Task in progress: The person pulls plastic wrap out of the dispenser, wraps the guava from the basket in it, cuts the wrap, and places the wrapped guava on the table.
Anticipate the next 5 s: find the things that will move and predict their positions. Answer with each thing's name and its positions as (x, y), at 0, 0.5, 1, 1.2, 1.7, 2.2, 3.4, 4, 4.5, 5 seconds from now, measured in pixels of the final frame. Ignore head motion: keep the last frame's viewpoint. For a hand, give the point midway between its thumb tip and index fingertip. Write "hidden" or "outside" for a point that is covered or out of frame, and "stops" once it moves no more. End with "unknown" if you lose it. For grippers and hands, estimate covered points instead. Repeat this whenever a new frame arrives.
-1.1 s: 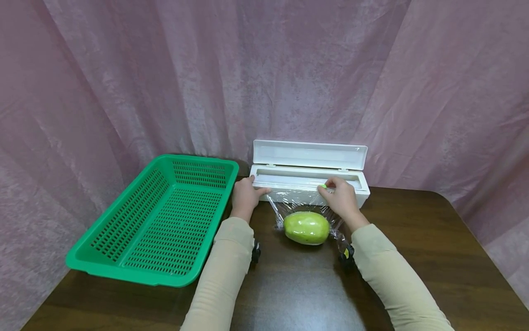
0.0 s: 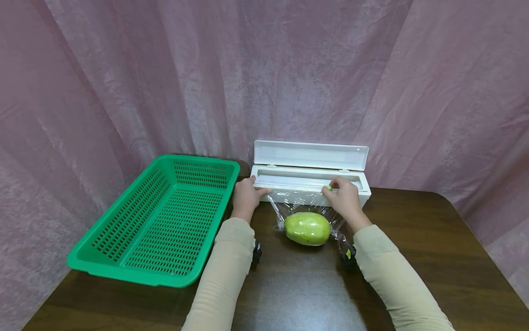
small green slide cutter: (330, 188) (331, 187) (333, 187) (333, 187) (335, 188) (336, 188) (339, 188) (343, 189) stops
right hand: (324, 187) (325, 186) (327, 187) (328, 188) (329, 188) (332, 188) (335, 188) (339, 188) stops

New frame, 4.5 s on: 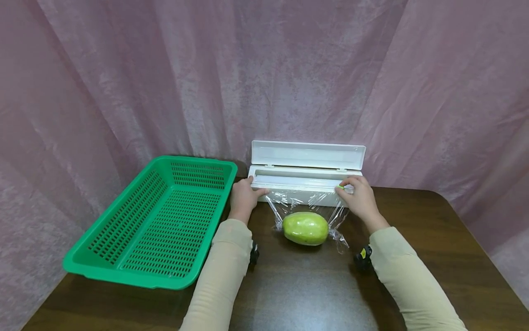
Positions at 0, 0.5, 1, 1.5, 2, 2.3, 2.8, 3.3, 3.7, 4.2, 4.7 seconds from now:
small green slide cutter: (342, 188) (344, 188) (351, 189) (352, 189) (354, 190) (354, 189) (356, 190) (358, 189) (361, 189) stops
left hand: (259, 182) (258, 182) (258, 182) (258, 183) (259, 182) (258, 182) (258, 182) (258, 182) (258, 182) (261, 184) (263, 193)
right hand: (336, 188) (338, 188) (345, 189) (344, 189) (346, 189) (347, 188) (349, 188) (355, 188) (357, 188) (356, 196) (348, 192)

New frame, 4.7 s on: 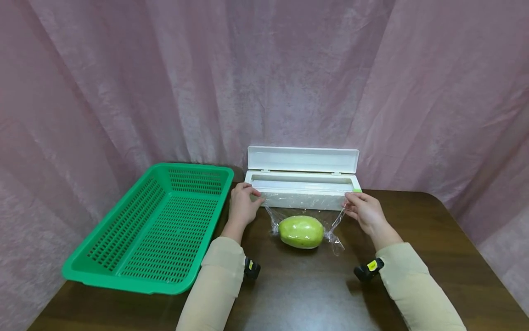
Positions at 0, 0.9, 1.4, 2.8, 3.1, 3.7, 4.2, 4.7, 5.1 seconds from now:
clear plastic wrap sheet: (303, 211) (303, 216) (304, 218) (305, 225) stops
left hand: (260, 197) (261, 202) (265, 215) (268, 223) (280, 223) (305, 231) (302, 231) (300, 227) (299, 226)
right hand: (343, 194) (347, 206) (348, 211) (349, 235) (351, 229) (332, 227) (317, 230) (320, 231) (331, 227)

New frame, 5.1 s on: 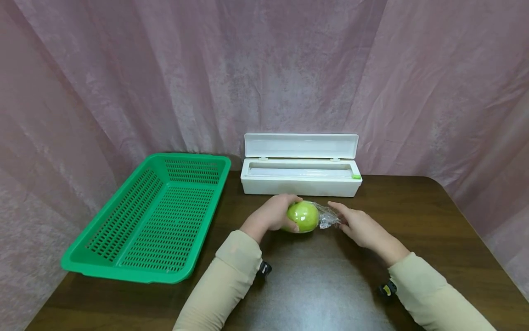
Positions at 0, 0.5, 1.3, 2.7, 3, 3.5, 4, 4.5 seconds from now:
right hand: (329, 215) (319, 214) (317, 216) (320, 217) (317, 215) stops

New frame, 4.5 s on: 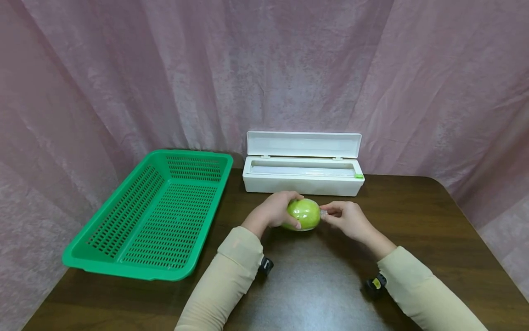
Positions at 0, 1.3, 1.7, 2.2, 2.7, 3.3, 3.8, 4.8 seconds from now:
right hand: (317, 213) (320, 213) (317, 215) (318, 214) (318, 215) (319, 217) (319, 217) (302, 214)

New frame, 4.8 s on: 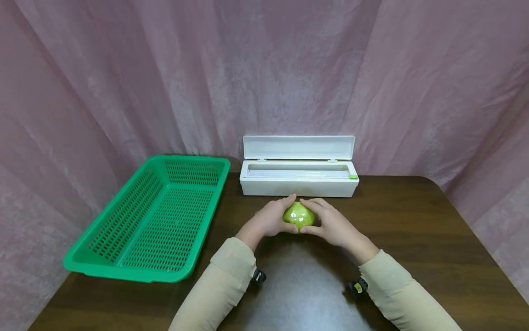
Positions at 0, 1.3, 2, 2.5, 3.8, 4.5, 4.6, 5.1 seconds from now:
clear plastic wrap sheet: (299, 216) (288, 218) stops
left hand: (295, 211) (274, 222) (272, 218) stops

